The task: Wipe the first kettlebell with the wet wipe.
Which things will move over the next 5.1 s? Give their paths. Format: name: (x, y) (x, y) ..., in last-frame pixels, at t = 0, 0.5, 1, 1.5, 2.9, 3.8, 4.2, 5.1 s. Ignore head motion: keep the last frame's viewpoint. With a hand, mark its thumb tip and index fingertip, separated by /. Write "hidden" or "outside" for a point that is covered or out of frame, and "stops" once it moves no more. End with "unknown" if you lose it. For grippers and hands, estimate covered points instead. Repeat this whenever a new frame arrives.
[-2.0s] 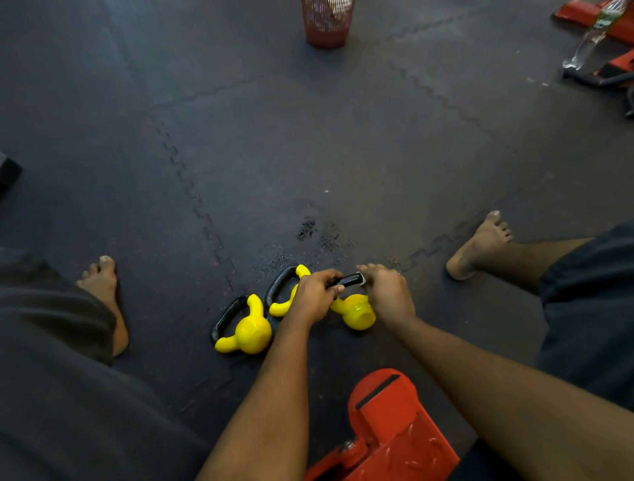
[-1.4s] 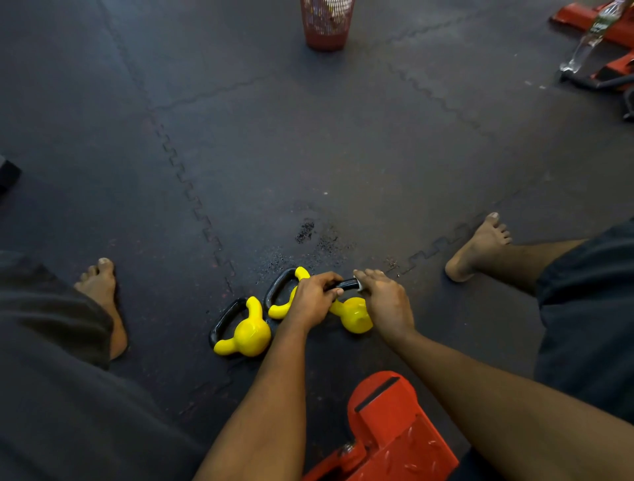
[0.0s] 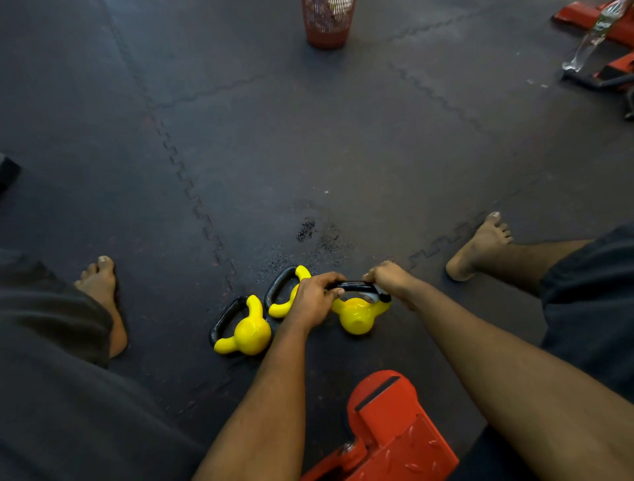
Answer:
white wet wipe: (372, 296) (370, 296) (370, 298) (358, 270) (362, 276) (385, 279) (383, 296) (379, 285)
right hand: (370, 281)/(370, 288) (370, 278)/(366, 291) (369, 273)/(362, 291) (358, 271)/(355, 280) (365, 276)/(362, 271) (394, 275)/(380, 281) (388, 291)/(377, 293) (365, 286)/(373, 290)

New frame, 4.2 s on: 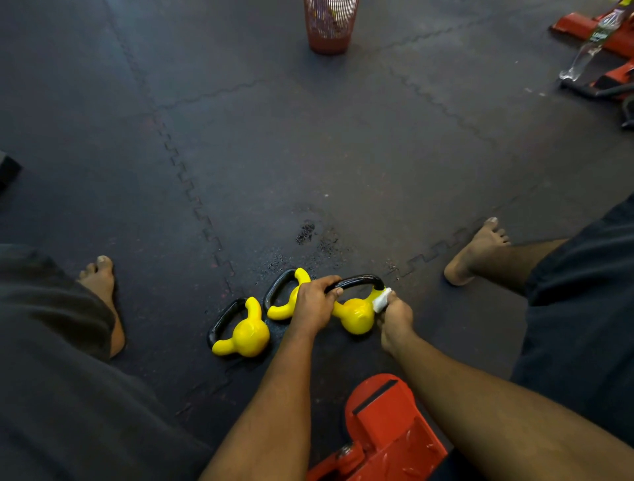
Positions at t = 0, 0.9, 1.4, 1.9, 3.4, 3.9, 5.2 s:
white wet wipe: (381, 300) (377, 289) (388, 290) (375, 314) (369, 281) (365, 283) (373, 280)
left hand: (338, 290)/(337, 277) (336, 293)/(334, 280) (343, 289)/(345, 276) (343, 284)/(344, 280) (343, 278)/(346, 278) stops
right hand: (386, 294)/(376, 296) (364, 289)/(372, 293) (381, 303)/(375, 290) (364, 321)/(361, 315) (367, 294)/(358, 280) (357, 284)/(362, 281) (360, 280)/(366, 274)

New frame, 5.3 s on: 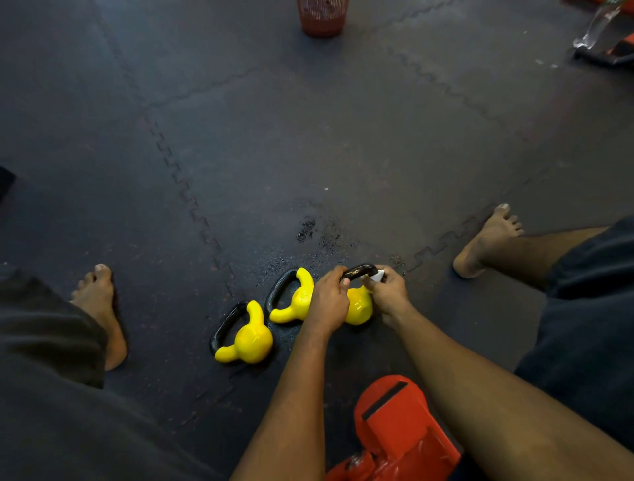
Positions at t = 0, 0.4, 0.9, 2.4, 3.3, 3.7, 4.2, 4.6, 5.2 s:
white wet wipe: (376, 277) (379, 279) (379, 278) (384, 278) (382, 281) (376, 273) (372, 276) (382, 277) (391, 280)
right hand: (359, 281)/(365, 273) (359, 283)/(361, 276) (361, 279)/(367, 274) (379, 278)/(380, 274) (375, 291)/(376, 277) (373, 280)/(372, 264) (372, 283)/(367, 272) (383, 281)/(377, 272) (384, 281)/(388, 274)

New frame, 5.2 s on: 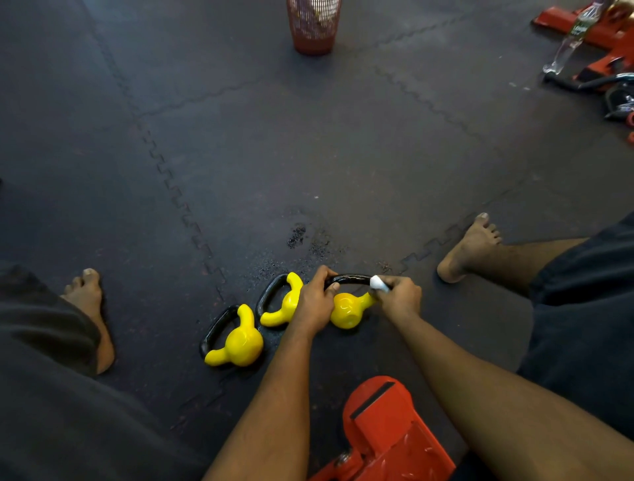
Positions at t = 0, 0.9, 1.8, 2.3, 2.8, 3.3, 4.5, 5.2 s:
white wet wipe: (378, 284) (385, 283) (362, 274) (357, 272) (357, 274) (373, 274) (383, 273) (377, 272)
left hand: (335, 284)/(336, 280) (351, 289)/(358, 282) (346, 290)/(346, 287) (345, 291)/(340, 286) (352, 293)/(349, 289) (349, 291)/(345, 289) (346, 292)/(350, 284) (350, 295)/(351, 286)
right hand: (372, 284)/(376, 277) (379, 291)/(379, 280) (368, 274)/(365, 266) (360, 270)/(355, 280) (364, 274)/(361, 288) (374, 272)/(368, 285) (387, 276)/(387, 277) (377, 272)/(381, 271)

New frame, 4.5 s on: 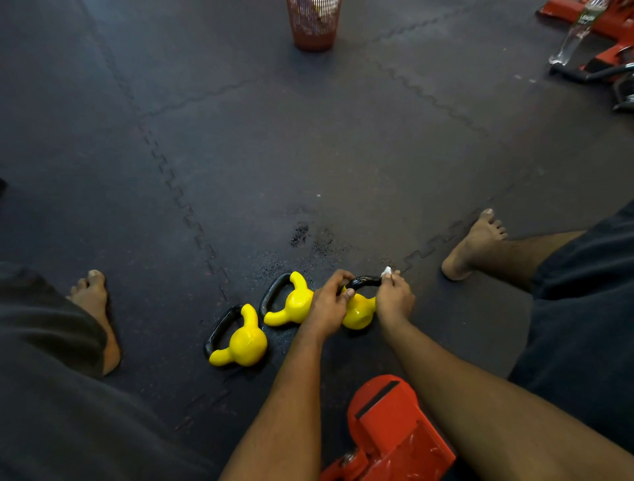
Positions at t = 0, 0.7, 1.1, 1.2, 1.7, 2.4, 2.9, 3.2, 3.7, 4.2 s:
white wet wipe: (386, 272) (381, 270) (370, 266) (376, 266) (355, 265) (348, 273) (372, 276) (373, 278) (382, 271) (379, 270)
left hand: (350, 291)/(353, 283) (353, 294)/(354, 285) (352, 295)/(351, 287) (353, 298)/(352, 288) (337, 296)/(338, 286) (346, 296)/(338, 287) (363, 304)/(361, 292) stops
right hand: (390, 274)/(390, 276) (380, 271)/(384, 269) (369, 267)/(371, 264) (374, 266)/(367, 266) (364, 263)/(362, 266) (357, 270)/(352, 284) (377, 278)/(371, 277) (374, 278)/(375, 266) (386, 271)/(380, 284) (381, 268)/(380, 282)

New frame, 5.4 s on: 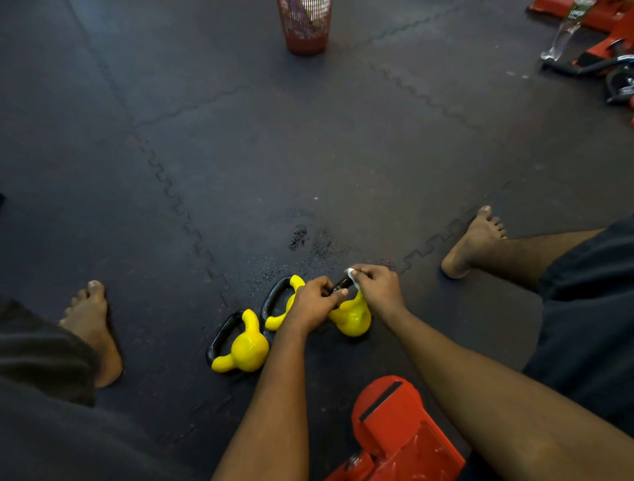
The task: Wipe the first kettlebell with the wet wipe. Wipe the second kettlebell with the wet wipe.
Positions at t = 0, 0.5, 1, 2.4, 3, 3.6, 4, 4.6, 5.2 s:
yellow kettlebell with black handle: (351, 310) (351, 317) (351, 313) (349, 313) (347, 313) (349, 312) (347, 312) (362, 302) (374, 269)
white wet wipe: (353, 275) (370, 289) (380, 287) (376, 299) (373, 295) (370, 288) (369, 288) (383, 278) (392, 259)
left hand: (345, 293)/(334, 298) (345, 299)/(341, 300) (339, 294)/(337, 296) (332, 293)/(330, 298) (337, 294)/(332, 297) (335, 295)/(330, 297) (335, 296)/(330, 297) (341, 281)/(338, 286) (353, 256)/(349, 251)
right hand: (353, 270)/(350, 270) (375, 285)/(364, 293) (377, 293)/(364, 295) (375, 298)/(364, 309) (365, 291)/(370, 304) (353, 291)/(358, 295) (356, 289)/(365, 289) (368, 279)/(374, 278) (391, 256)/(392, 254)

